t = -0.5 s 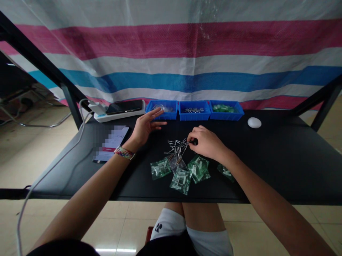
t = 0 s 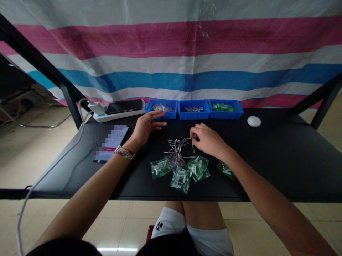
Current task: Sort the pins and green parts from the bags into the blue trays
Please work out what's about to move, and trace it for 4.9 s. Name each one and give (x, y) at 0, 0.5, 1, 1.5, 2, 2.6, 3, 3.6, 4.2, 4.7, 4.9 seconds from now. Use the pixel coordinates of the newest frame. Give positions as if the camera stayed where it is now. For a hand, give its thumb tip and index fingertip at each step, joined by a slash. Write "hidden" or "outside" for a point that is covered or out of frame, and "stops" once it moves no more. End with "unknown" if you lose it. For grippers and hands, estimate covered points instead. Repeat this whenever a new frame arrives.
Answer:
thin metal pin: (189, 138) (187, 134) (182, 132) (182, 135) (179, 133) (181, 129) (180, 131) (179, 127) (152, 110) (163, 110) (176, 105)
left hand: (157, 116)/(163, 112) (165, 123)/(167, 122) (181, 136)/(179, 140) (180, 138)/(176, 142) (177, 131)/(176, 138) (178, 133)/(171, 134) (178, 134)/(173, 134) (173, 128)/(170, 131) (152, 112)/(148, 116) (163, 112)/(161, 116) (174, 108)/(173, 111)
right hand: (195, 138)/(191, 140) (187, 133)/(190, 131) (181, 133)/(185, 131) (182, 129)/(188, 137) (181, 132)/(185, 133) (187, 125)/(187, 131) (183, 130)/(187, 135) (184, 131)/(186, 129) (197, 158)/(196, 159) (197, 159)/(195, 160) (198, 156)/(196, 156)

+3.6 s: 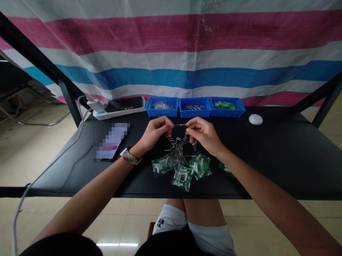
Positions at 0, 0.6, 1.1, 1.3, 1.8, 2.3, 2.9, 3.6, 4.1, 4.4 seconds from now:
thin metal pin: (180, 125) (153, 107) (163, 108) (177, 103) hidden hidden hidden hidden hidden hidden
thin metal pin: (190, 156) (190, 156) (190, 157) (189, 153) (188, 137) (184, 134) (184, 131) stops
left hand: (175, 126)/(171, 129) (152, 109)/(149, 114) (163, 109)/(161, 114) (175, 105)/(174, 109) (176, 114)/(176, 124) (181, 134)/(179, 141) (181, 135)/(175, 138) (178, 131)/(176, 135) (180, 135)/(176, 139) (180, 134)/(175, 135)
right hand: (185, 129)/(188, 127) (198, 156)/(197, 156) (198, 157)/(197, 158) (199, 154)/(198, 154) (194, 139)/(194, 139) (193, 137)/(193, 138) (189, 131)/(191, 130) (187, 133)/(189, 126) (185, 133)/(187, 127) (186, 128)/(188, 127)

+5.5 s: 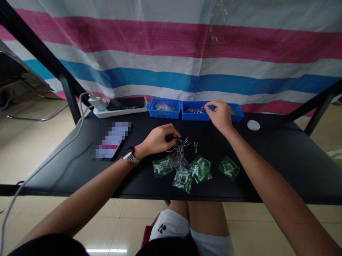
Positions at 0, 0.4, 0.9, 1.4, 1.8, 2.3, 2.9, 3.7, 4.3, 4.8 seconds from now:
thin metal pin: (197, 147) (197, 147) (198, 140) (187, 141) (187, 137) (187, 137) (187, 137) (187, 136) (203, 110) hidden
left hand: (176, 140)/(181, 139) (176, 141)/(183, 141) (179, 138)/(180, 140) (183, 140)/(179, 144) (182, 139)/(179, 141) (183, 138)/(179, 140) (183, 138)/(180, 141) (183, 138)/(178, 138) (182, 138)/(179, 130) (180, 135)/(178, 130)
right hand: (208, 107)/(206, 107) (201, 141)/(197, 142) (203, 140)/(203, 140) (193, 142)/(194, 143) (191, 142)/(191, 137) (191, 139)/(193, 141) (191, 140)/(192, 137) (190, 139)/(192, 141) (207, 112)/(206, 111) (180, 170)/(179, 165)

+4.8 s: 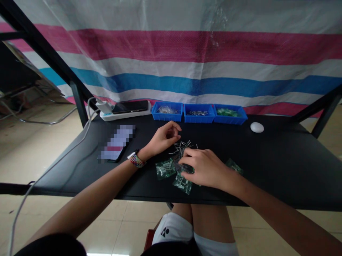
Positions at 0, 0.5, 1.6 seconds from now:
small clear plastic bag of parts: (183, 167) (185, 144) (188, 134)
left hand: (181, 137)/(179, 132) (180, 133)/(182, 137) (188, 143)/(181, 144)
right hand: (182, 172)/(181, 167) (189, 139)/(191, 143) (185, 142)/(188, 139)

